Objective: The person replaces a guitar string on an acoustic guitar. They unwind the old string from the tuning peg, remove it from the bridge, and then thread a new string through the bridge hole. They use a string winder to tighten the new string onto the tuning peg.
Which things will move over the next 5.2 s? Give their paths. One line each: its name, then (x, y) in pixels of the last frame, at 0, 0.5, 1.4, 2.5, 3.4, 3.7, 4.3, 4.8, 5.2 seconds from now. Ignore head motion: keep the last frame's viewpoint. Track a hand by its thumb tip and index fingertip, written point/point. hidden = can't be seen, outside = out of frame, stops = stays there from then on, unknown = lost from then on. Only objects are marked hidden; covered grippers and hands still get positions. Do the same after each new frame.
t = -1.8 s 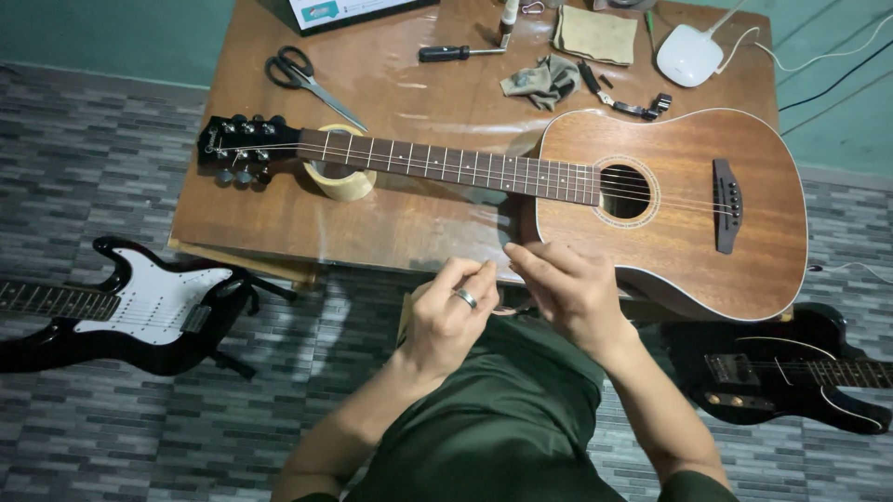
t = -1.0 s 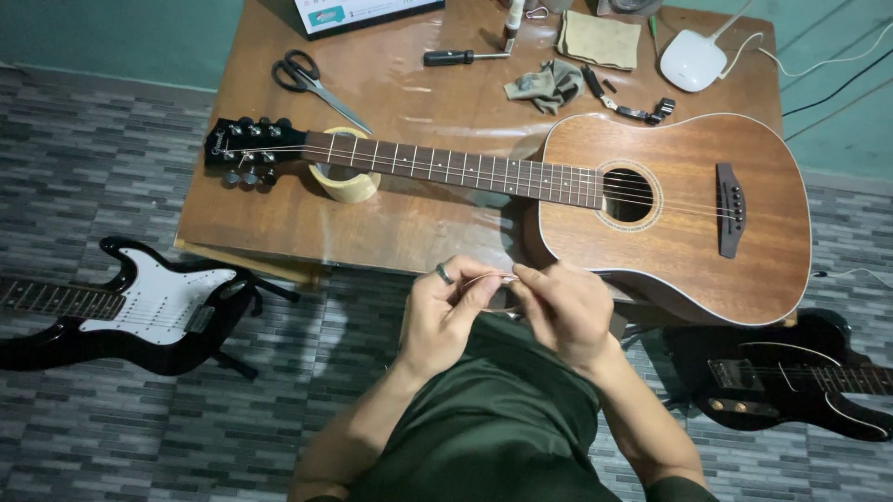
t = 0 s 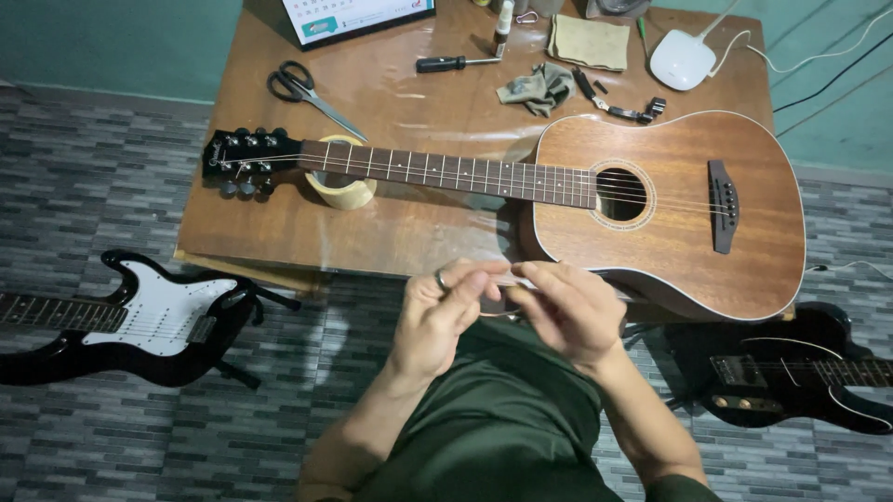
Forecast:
coiled bronze guitar string: (500, 294) (491, 288) (506, 305) (497, 293) (481, 290) (418, 226) (412, 205) (475, 275) (482, 317)
left hand: (482, 276)/(504, 268) (464, 257)/(487, 244) (475, 273)/(496, 261) (480, 262)/(497, 257) (478, 273)/(479, 261) (407, 216)/(403, 216) (423, 223)/(420, 223) (471, 280)/(470, 276) (458, 275)/(485, 305)
right hand: (517, 292)/(516, 282) (521, 281)/(514, 272) (526, 345)/(517, 293) (522, 319)/(523, 269) (501, 273)/(498, 256) (476, 289)/(474, 266) (474, 339)/(464, 333) (503, 302)/(476, 277) (501, 301)/(490, 298)

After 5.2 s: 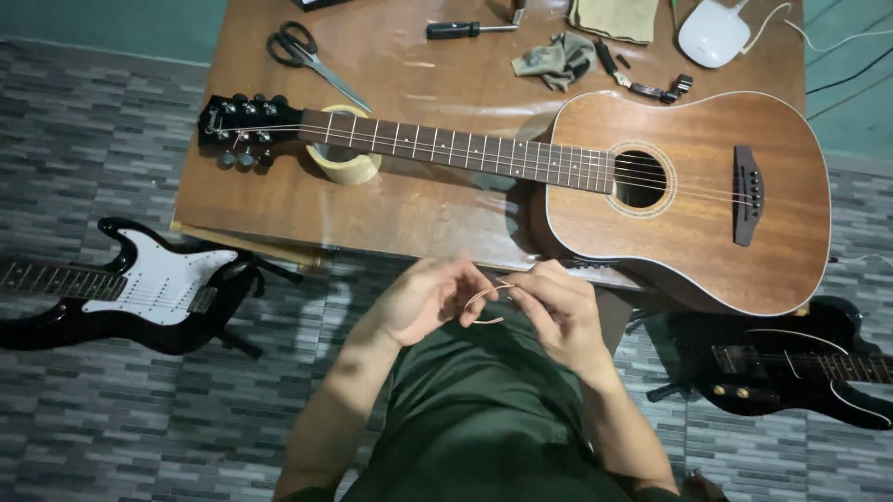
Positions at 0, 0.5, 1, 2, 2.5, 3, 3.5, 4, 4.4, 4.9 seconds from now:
coiled bronze guitar string: (490, 304) (494, 300) (477, 301) (484, 286) (480, 303) (493, 293) (493, 290) (494, 295) (503, 290) (502, 295)
left hand: (466, 258)/(493, 291) (502, 311)/(490, 314) (494, 309)/(491, 311) (489, 284)/(491, 270) (482, 279)/(489, 280) (475, 267)/(488, 274) (482, 275)/(491, 279) (476, 281)/(484, 285) (491, 277)/(492, 284) (505, 287)/(494, 290)
right hand: (510, 289)/(499, 285) (511, 300)/(495, 297) (507, 298)/(499, 299) (503, 292)/(497, 285) (496, 293)/(501, 274) (518, 276)/(515, 263) (518, 272)/(505, 263) (521, 268)/(510, 263) (519, 285)/(512, 277) (513, 295)/(508, 284)

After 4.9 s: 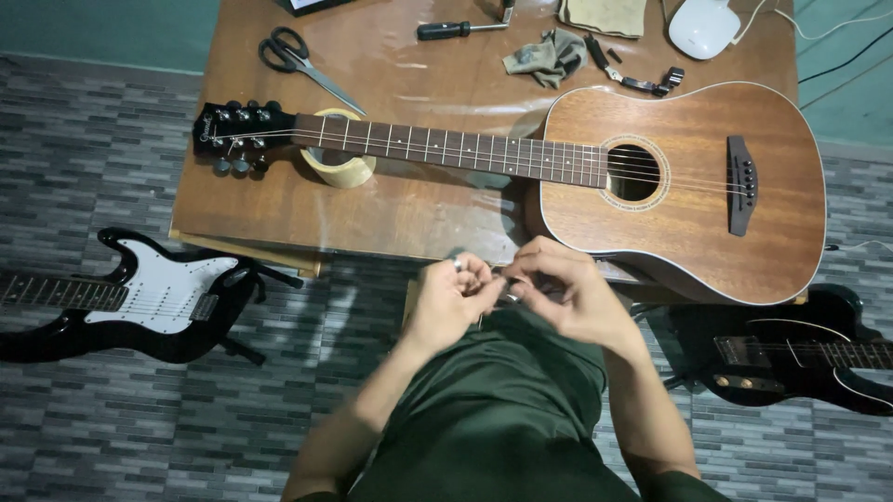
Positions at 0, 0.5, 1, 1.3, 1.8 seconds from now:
coiled bronze guitar string: (498, 290) (499, 279) (497, 292) (484, 277) (484, 276)
left hand: (501, 283)/(490, 286) (477, 274)/(494, 249) (502, 293)/(494, 302) (478, 256)/(473, 253) (471, 263)/(483, 257)
right hand: (508, 289)/(503, 279) (493, 270)/(488, 260) (493, 268)/(488, 271) (498, 257)/(491, 254) (506, 254)/(500, 258)

